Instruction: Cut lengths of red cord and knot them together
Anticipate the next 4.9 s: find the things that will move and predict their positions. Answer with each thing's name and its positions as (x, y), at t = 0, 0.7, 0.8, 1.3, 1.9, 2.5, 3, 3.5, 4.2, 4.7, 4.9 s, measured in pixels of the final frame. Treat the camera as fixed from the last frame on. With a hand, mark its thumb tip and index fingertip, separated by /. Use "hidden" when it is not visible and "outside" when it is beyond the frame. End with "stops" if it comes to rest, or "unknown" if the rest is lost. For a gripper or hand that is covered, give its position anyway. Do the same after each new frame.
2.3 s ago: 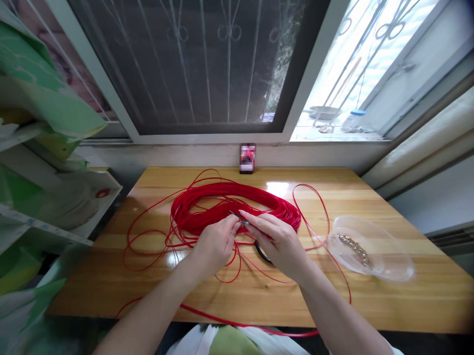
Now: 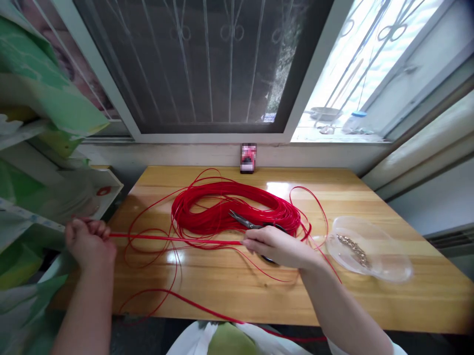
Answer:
length of red cord: (178, 240) (218, 227) (215, 226) (194, 220) (198, 230) (234, 234) (231, 229) (227, 226) (225, 229) (230, 234) (231, 233)
left hand: (85, 216)/(93, 226) (217, 218)/(219, 222) (206, 213)/(209, 218) (135, 200)/(141, 203) (150, 204)/(154, 205) (234, 229)/(231, 238) (221, 224)/(220, 232) (209, 221)/(210, 226) (212, 219)/(216, 221) (230, 231)/(231, 240) (233, 234)/(231, 242)
right hand: (245, 241)/(255, 254) (220, 228)/(224, 236) (225, 225)/(229, 235) (246, 228)/(255, 238) (248, 231)/(257, 241) (236, 236)/(239, 245) (247, 229)/(253, 238) (249, 232)/(252, 240) (239, 229)/(245, 240) (232, 234)/(238, 246) (233, 232)/(238, 246)

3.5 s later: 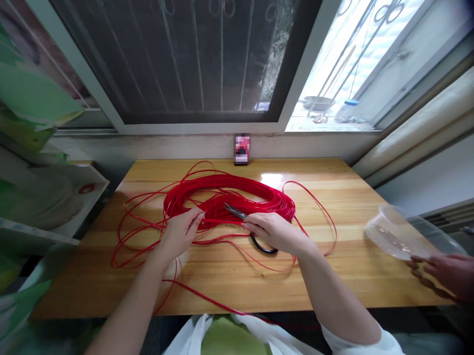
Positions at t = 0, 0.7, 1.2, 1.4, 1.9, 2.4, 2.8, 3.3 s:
black-handled scissors: (255, 229) (255, 229) (255, 229) (255, 229) (255, 229) (255, 229) (256, 225) (273, 236)
length of red cord: (222, 221) (220, 224) (226, 229) (227, 228) (230, 226) (215, 221) (216, 219) (211, 216)
left hand: (203, 217)/(204, 221) (206, 215)/(211, 216) (226, 226)/(227, 235) (229, 229)/(227, 237) (227, 228)/(221, 234) (219, 217)/(216, 223) (222, 215)/(218, 222) (215, 212)/(212, 218)
right hand: (246, 226)/(249, 234) (235, 223)/(242, 234) (228, 229)/(235, 241) (229, 227)/(234, 241) (243, 218)/(247, 228) (269, 244)/(264, 239) (269, 236)/(266, 224) (287, 249)/(281, 237)

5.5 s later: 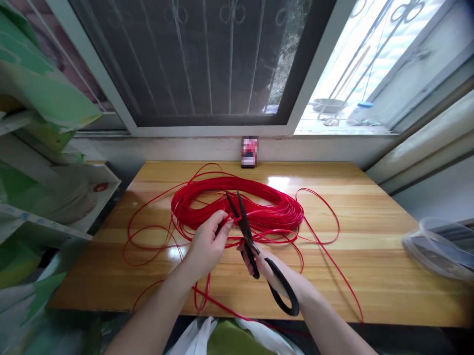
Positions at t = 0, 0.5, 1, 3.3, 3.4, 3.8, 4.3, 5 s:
length of red cord: (230, 220) (230, 220) (230, 221) (223, 220) (221, 219) (225, 222) (218, 218) (221, 216)
left hand: (233, 222)/(229, 231) (232, 223)/(230, 231) (233, 224)/(230, 232) (237, 222)/(231, 230) (236, 222)/(230, 230) (240, 223)/(239, 227) (231, 219)/(231, 221) (233, 217)/(230, 225)

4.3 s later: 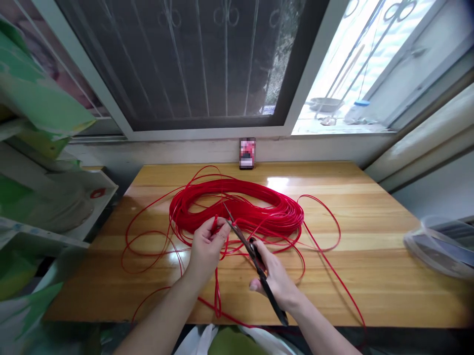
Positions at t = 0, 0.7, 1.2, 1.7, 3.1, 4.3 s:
length of red cord: (216, 224) (218, 222) (217, 223) (221, 229) (226, 231) (226, 227)
left hand: (229, 225)/(229, 227) (231, 222)/(228, 231) (229, 225)/(224, 234) (238, 231)/(230, 242) (230, 230)/(234, 228) (240, 227)/(236, 234)
right hand: (247, 283)/(247, 250) (266, 275)/(254, 280) (257, 272)/(252, 278) (260, 276)/(252, 279) (251, 272)/(244, 251) (259, 277)/(244, 270)

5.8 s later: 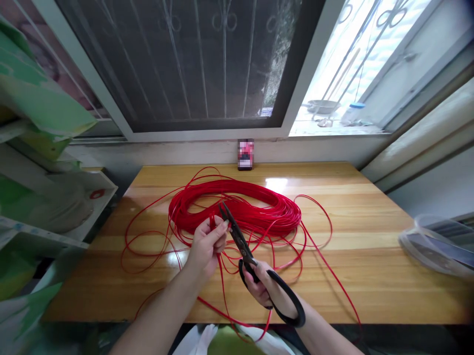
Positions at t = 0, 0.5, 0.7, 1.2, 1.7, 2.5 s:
length of red cord: (213, 223) (224, 232) (225, 236) (220, 231) (219, 231) (191, 211)
left hand: (228, 223)/(220, 228) (239, 233)/(235, 241) (241, 234)/(236, 244) (237, 234)/(231, 240) (234, 232)/(231, 238) (200, 206)/(195, 210)
right hand: (254, 261)/(250, 280) (252, 280)/(237, 264) (253, 294)/(237, 254) (256, 267)/(249, 273) (251, 286)/(238, 247) unknown

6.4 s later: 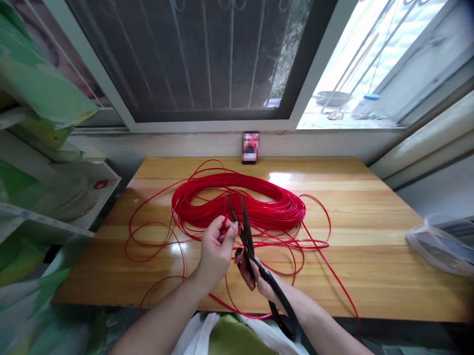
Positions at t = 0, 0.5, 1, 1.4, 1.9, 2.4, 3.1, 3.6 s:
black-handled scissors: (258, 262) (259, 265) (261, 262) (263, 260) (259, 253) (264, 254) (272, 256) (360, 260)
length of red cord: (225, 225) (231, 232) (229, 226) (225, 224) (222, 222) (228, 219) (238, 228) (200, 227)
left hand: (239, 224)/(233, 235) (244, 233)/(243, 239) (247, 230)/(242, 236) (243, 229)/(240, 235) (237, 222)/(236, 229) (239, 219)/(238, 226) (247, 228)/(243, 243) (204, 227)/(203, 225)

